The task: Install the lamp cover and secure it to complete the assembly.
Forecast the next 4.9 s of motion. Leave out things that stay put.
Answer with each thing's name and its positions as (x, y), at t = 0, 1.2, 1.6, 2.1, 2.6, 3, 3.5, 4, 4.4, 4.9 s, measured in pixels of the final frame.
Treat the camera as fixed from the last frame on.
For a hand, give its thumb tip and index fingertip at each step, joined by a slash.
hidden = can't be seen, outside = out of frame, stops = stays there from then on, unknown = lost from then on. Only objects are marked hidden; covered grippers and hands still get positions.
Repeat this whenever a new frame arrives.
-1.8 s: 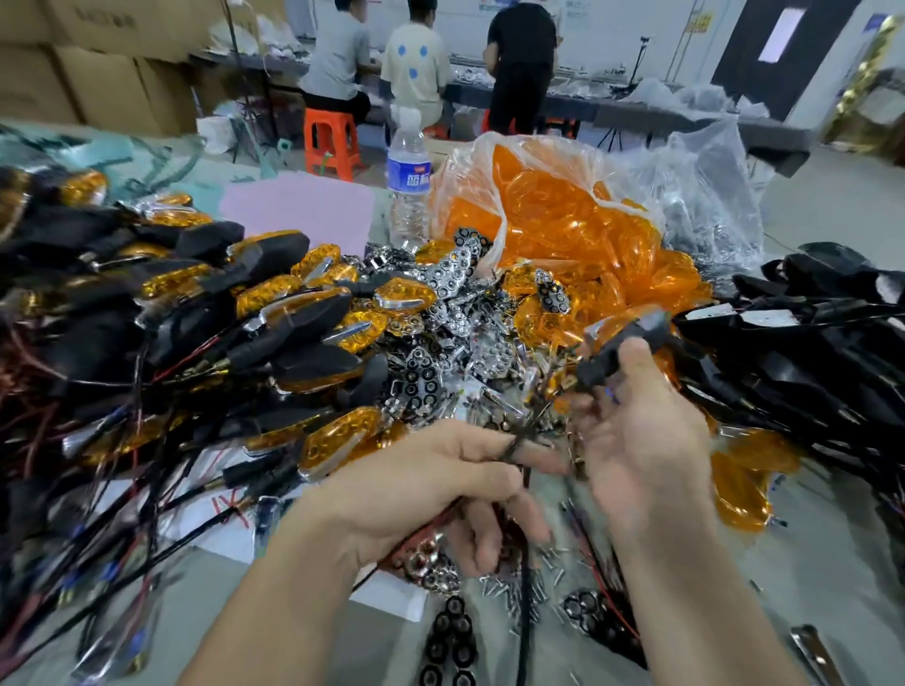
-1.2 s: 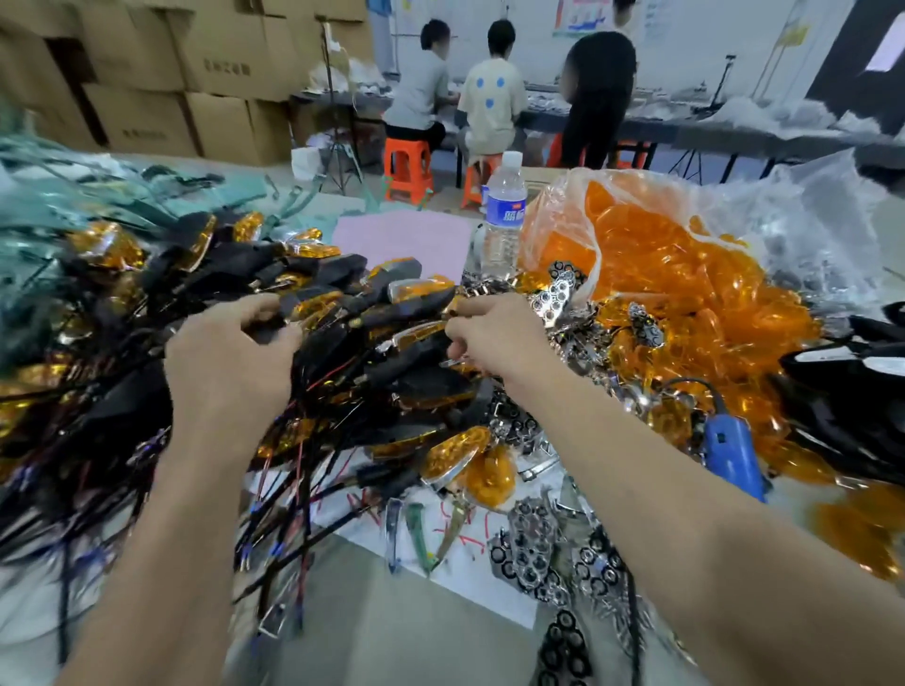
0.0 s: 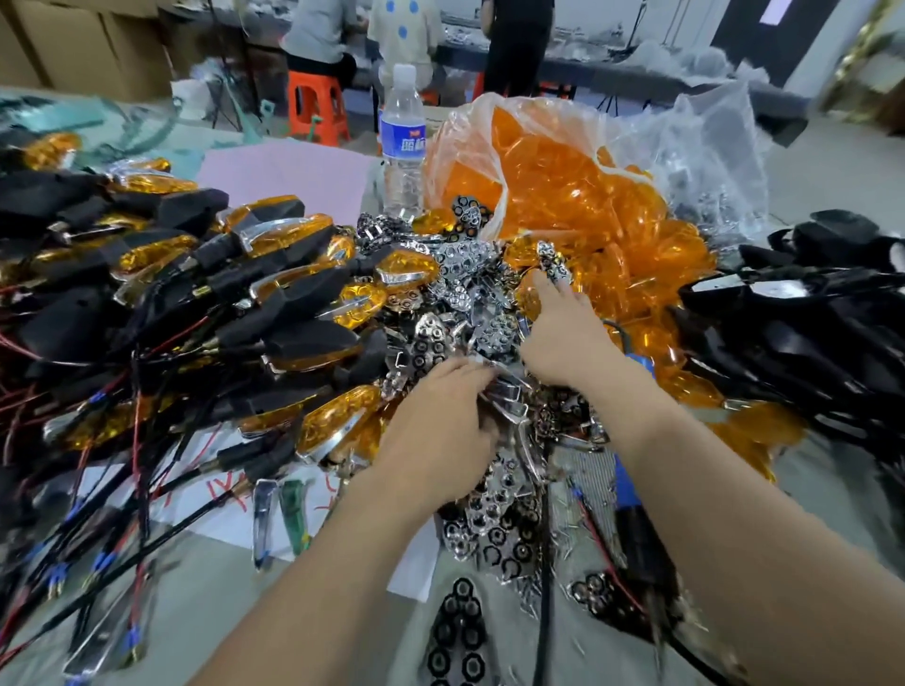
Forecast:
amber lamp cover: (532, 296) (472, 368) (476, 390) (495, 376) (506, 384) (510, 384) (509, 378) (510, 379) (501, 385) (484, 381)
chrome trim strip: hidden (492, 410) (523, 388) (508, 370) (524, 369) (528, 365) (526, 360) (526, 359) (515, 372) (499, 372)
left hand: (487, 408)/(494, 355) (465, 357)/(448, 390) (488, 355)/(490, 372) (463, 356)/(502, 372) (480, 363)/(510, 381) (480, 365)/(510, 379) (481, 362)/(516, 376) (483, 363)/(521, 382) (499, 353)/(513, 372) (490, 366)/(493, 373)
right hand: (537, 343)/(539, 271) (495, 430)/(499, 443) (536, 391)/(537, 410) (534, 372)/(535, 394) (548, 362)/(540, 395) (553, 361)/(546, 392) (553, 354)/(547, 392) (555, 351)/(546, 400) (529, 366)/(525, 410) (513, 364)/(503, 388)

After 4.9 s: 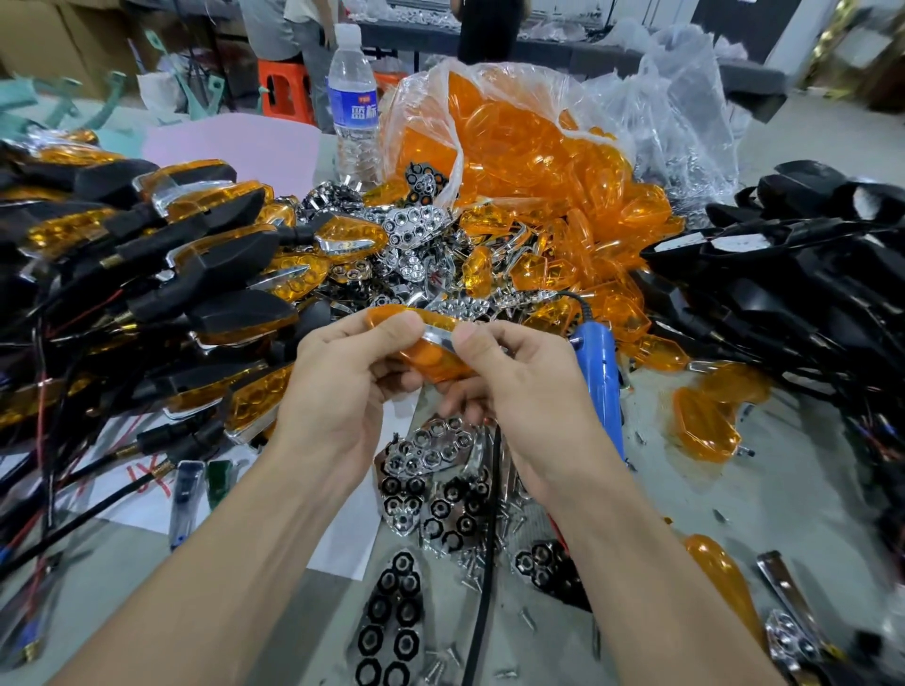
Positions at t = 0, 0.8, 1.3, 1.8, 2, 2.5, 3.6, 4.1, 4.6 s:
amber lamp cover: (424, 347) (495, 365) (450, 353) (457, 361) (458, 364) (466, 368) (432, 380) stops
chrome trim strip: (437, 335) hidden hidden hidden hidden hidden hidden hidden (431, 398)
black lamp housing with LED board and cable: hidden hidden hidden (704, 307) (704, 307) (675, 278) (402, 337) (423, 349) (407, 339)
chrome multi-hole reflector: hidden hidden hidden hidden hidden hidden (441, 310) (489, 296) (435, 331)
left hand: (422, 326)/(428, 336) (454, 357)/(479, 343) (439, 361)/(466, 325) (436, 366)/(447, 337) (443, 365)/(450, 324) (494, 363)/(480, 316) (394, 318)/(415, 303) (415, 334)/(450, 320) (401, 315)/(432, 298)
right hand: (454, 327)/(446, 354) (506, 394)/(502, 382) (631, 428)/(632, 417) (729, 322)/(784, 247) (721, 329)/(768, 287) (682, 295)/(665, 284) (455, 322)/(443, 302) (522, 305)/(521, 278) (449, 361)/(446, 333)

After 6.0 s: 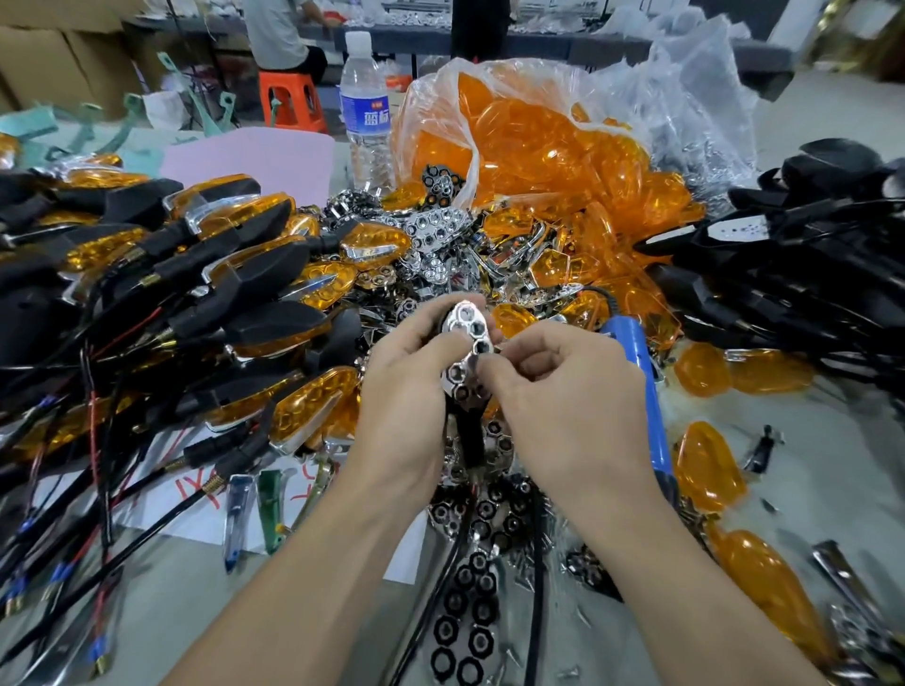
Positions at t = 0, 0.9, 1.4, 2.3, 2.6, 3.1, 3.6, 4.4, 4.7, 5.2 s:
black lamp housing with LED board and cable: (464, 379) (483, 366) (466, 358) (460, 385) (456, 391) (461, 383) (470, 367) (490, 354) (490, 349) (502, 349)
chrome multi-hole reflector: (465, 351) (485, 338) (535, 322) (464, 373) (462, 376) (466, 366) (470, 353) (488, 344) (489, 342) (494, 348)
left hand: (464, 343)/(490, 313) (484, 372)/(494, 297) (463, 352)/(489, 321) (457, 333)/(487, 338) (471, 347)/(489, 339) (464, 340)/(489, 335) (453, 325)/(493, 317) (472, 362)/(488, 309) (474, 365)/(487, 302) (479, 371)/(496, 313)
right hand: (471, 354)/(495, 372) (472, 367)/(473, 309) (545, 334)/(545, 317) (479, 368)/(483, 348) (472, 361)/(476, 368) (490, 362)/(492, 361) (445, 389)/(481, 368) (471, 374)/(455, 331) (486, 375)/(462, 318) (471, 376)/(486, 324)

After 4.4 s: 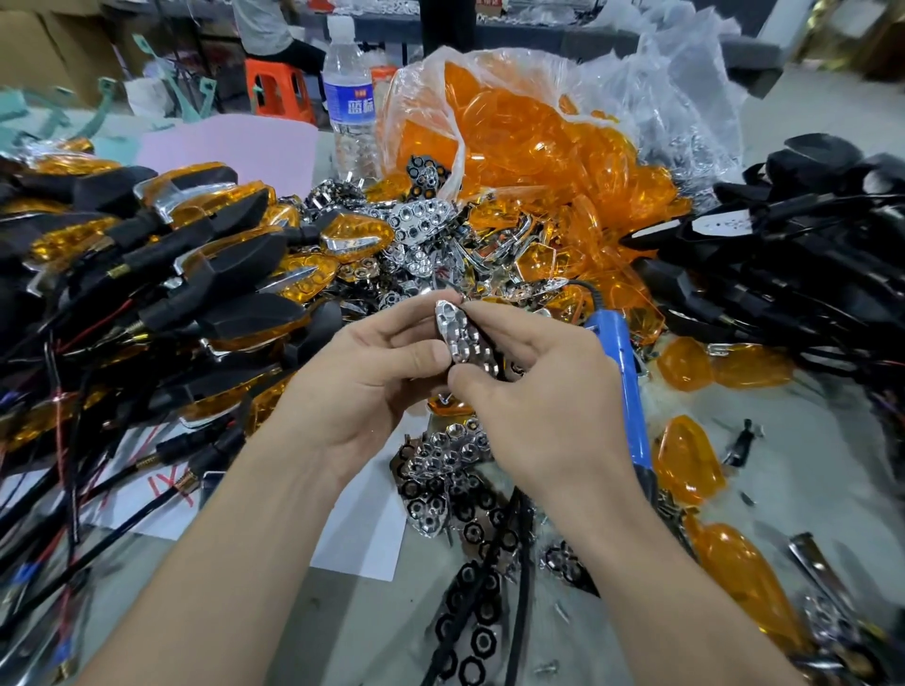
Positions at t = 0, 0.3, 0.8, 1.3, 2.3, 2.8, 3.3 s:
chrome multi-hole reflector: (467, 339) (467, 337) (473, 343) (515, 297) (462, 338) stops
left hand: (451, 357)/(467, 303) (452, 360)/(466, 296) (458, 366)/(475, 307) (448, 355)/(463, 298) (441, 333)/(462, 308) (453, 326)/(472, 287) (449, 324)/(472, 303)
right hand: (449, 370)/(430, 326) (464, 371)/(438, 313) (449, 371)/(464, 318) (491, 322)/(517, 298) (448, 356)/(478, 336) (468, 362)/(486, 338) (458, 375)/(468, 350)

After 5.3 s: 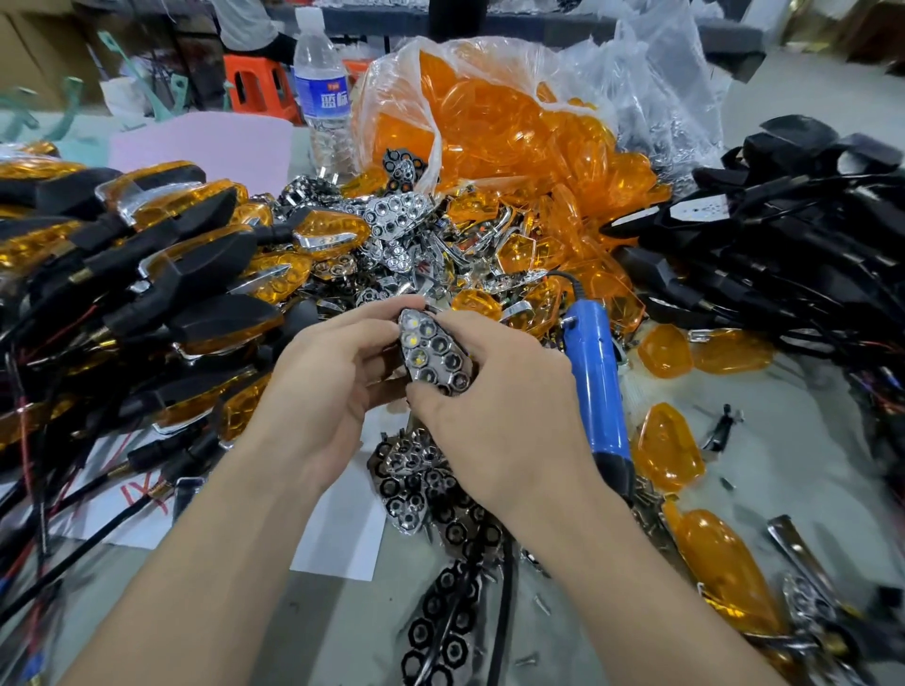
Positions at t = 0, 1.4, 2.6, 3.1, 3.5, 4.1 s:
black lamp housing with LED board and cable: (436, 356) (398, 321) (383, 310) (394, 314) (391, 336) (392, 358)
chrome multi-hole reflector: (433, 351) (389, 313) (375, 302) (386, 305) (377, 330) (379, 355)
left hand: (390, 334)/(430, 308) (365, 305)/(364, 260) (387, 336)/(355, 244) (397, 359)/(374, 253) (397, 379)/(394, 294) (400, 400)/(420, 307)
right hand: (432, 396)/(422, 349) (473, 397)/(475, 368) (487, 376)/(492, 396) (504, 381)/(498, 386) (506, 370)/(510, 379) (506, 367)/(512, 375)

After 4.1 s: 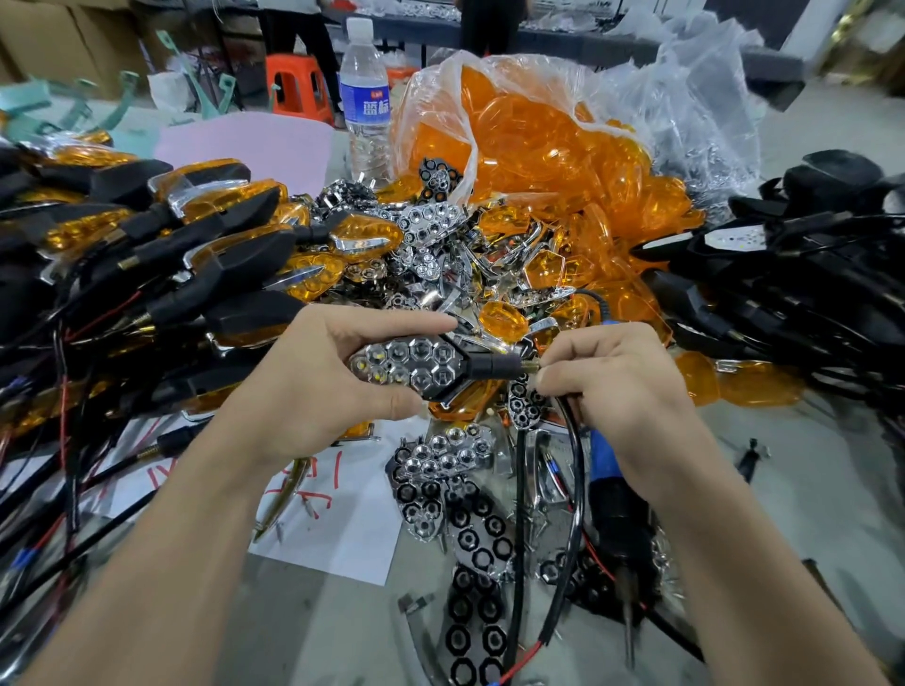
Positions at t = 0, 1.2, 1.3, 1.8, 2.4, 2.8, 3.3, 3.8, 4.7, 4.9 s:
black lamp housing with LED board and cable: (419, 365) (439, 328) (439, 328) (451, 320) (441, 304) (442, 318) (444, 312) (418, 304) (466, 366) (472, 374)
chrome multi-hole reflector: (407, 362) (425, 339) (422, 346) (421, 328) (440, 363) (432, 401) (435, 398) (518, 335) (524, 317) (520, 314)
left hand: (423, 408)/(452, 318) (418, 371)/(411, 266) (425, 384)/(425, 284) (410, 331)/(424, 298) (427, 370)/(453, 344) (437, 325)/(463, 345) (440, 322)/(449, 354) (418, 318)/(439, 327) (477, 336)/(496, 342) (472, 345)/(483, 370)
right hand: (530, 383)/(536, 392) (526, 347)/(510, 369) (526, 347)/(510, 369) (534, 341)/(523, 363) (524, 335)/(514, 375) (489, 360)/(477, 411) (487, 409)/(444, 408) (540, 346)/(523, 352) (490, 349)/(499, 340) (490, 345)/(506, 346)

